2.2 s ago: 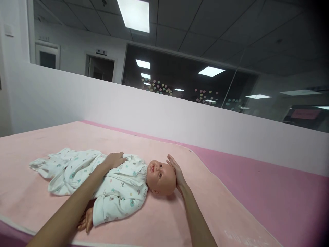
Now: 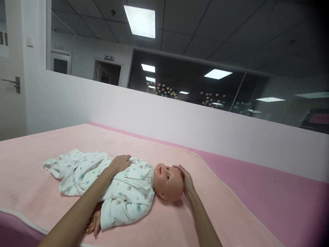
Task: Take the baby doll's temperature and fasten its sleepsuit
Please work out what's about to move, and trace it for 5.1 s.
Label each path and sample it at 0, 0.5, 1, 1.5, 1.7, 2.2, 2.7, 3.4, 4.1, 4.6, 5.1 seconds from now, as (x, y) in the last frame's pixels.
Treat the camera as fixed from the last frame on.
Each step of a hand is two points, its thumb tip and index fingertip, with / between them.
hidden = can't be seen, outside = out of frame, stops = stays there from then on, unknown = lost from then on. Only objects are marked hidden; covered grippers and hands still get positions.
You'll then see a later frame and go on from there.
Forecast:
glass thermometer with blue end: hidden hidden hidden hidden (139, 168) (138, 164) (138, 165) (137, 167) (135, 164) (133, 164) (136, 164)
left hand: (131, 161)/(132, 159) (140, 171)/(139, 172) (136, 158)/(136, 162) (136, 157)/(136, 161) (136, 160)/(136, 164) (123, 159)/(129, 160) (124, 161)/(128, 159) (125, 155)/(126, 159) (125, 151)/(128, 154) (123, 151)/(124, 155) (125, 152)/(128, 155)
right hand: (179, 165)/(174, 167) (183, 164)/(182, 164) (145, 163)/(143, 165) (141, 165)/(141, 169) (154, 169)/(151, 172) (152, 167)/(152, 175) (154, 167)/(151, 173) (145, 174)/(146, 181) (142, 173)/(142, 181) (142, 174)/(140, 179) (148, 172)/(144, 179)

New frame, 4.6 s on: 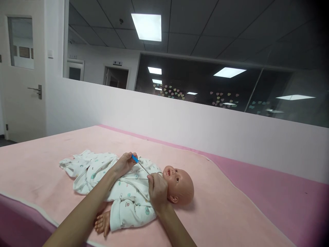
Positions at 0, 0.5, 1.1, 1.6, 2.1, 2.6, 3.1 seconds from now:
right hand: (150, 176)/(149, 182) (156, 175)/(153, 182) (156, 175)/(152, 180) (155, 175)/(152, 180) (156, 175)/(153, 177) (155, 175)/(153, 176) (154, 175)/(151, 174)

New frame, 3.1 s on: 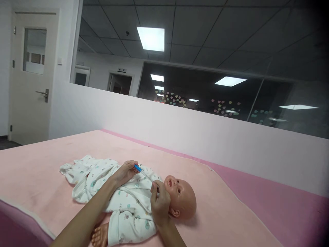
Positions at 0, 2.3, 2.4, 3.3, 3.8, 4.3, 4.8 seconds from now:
glass thermometer with blue end: (146, 175) (187, 245) stops
left hand: (135, 163)/(137, 166) (153, 184)/(154, 182) (153, 182)/(155, 181) (151, 186)/(154, 181) (150, 184)/(154, 182) (150, 184)/(152, 182) (150, 183)/(151, 182)
right hand: (155, 185)/(152, 185) (188, 243)/(192, 238) (166, 217)/(164, 210) (154, 184)/(149, 185) (155, 184)/(151, 184) stops

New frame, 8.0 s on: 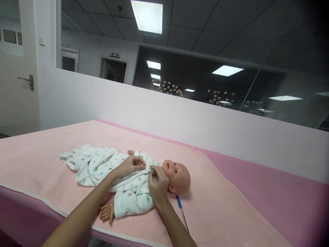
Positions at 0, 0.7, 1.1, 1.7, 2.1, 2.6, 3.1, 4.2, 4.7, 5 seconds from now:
left hand: (147, 167)/(146, 167) (139, 173)/(141, 168) (139, 173)/(141, 169) (140, 174)/(141, 168) (139, 173)/(139, 169) (139, 173)/(139, 168) (139, 173)/(139, 169) (134, 170)/(138, 170) (138, 171)/(141, 169) (139, 174)/(140, 171)
right hand: (153, 173)/(149, 168) (154, 173)/(151, 165) (153, 174)/(151, 164) (153, 172)/(149, 168) (150, 168)/(148, 169) stops

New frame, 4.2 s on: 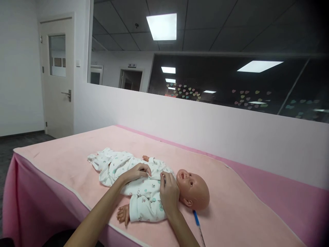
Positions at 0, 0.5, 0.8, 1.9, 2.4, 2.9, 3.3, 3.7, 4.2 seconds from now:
left hand: (148, 177)/(151, 178) (151, 179)/(154, 177) (152, 182)/(154, 179) (136, 177)/(139, 176) (136, 172)/(136, 178) (138, 177)/(137, 177) (136, 176)/(137, 177) (136, 176)/(138, 176) (134, 179)/(139, 177)

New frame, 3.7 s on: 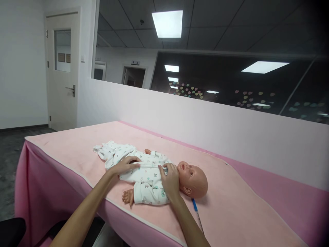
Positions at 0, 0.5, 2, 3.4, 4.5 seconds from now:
glass thermometer with blue end: (198, 216) (198, 216) (198, 216) (213, 194) (174, 150)
left hand: (141, 164)/(142, 164) (139, 166)/(143, 165) (141, 168)/(142, 166) (130, 202)/(136, 187) (131, 186)/(134, 180)
right hand: (161, 166)/(163, 169) (161, 166)/(162, 169) (162, 166)/(162, 169) (240, 202)/(239, 201) (190, 147)/(186, 151)

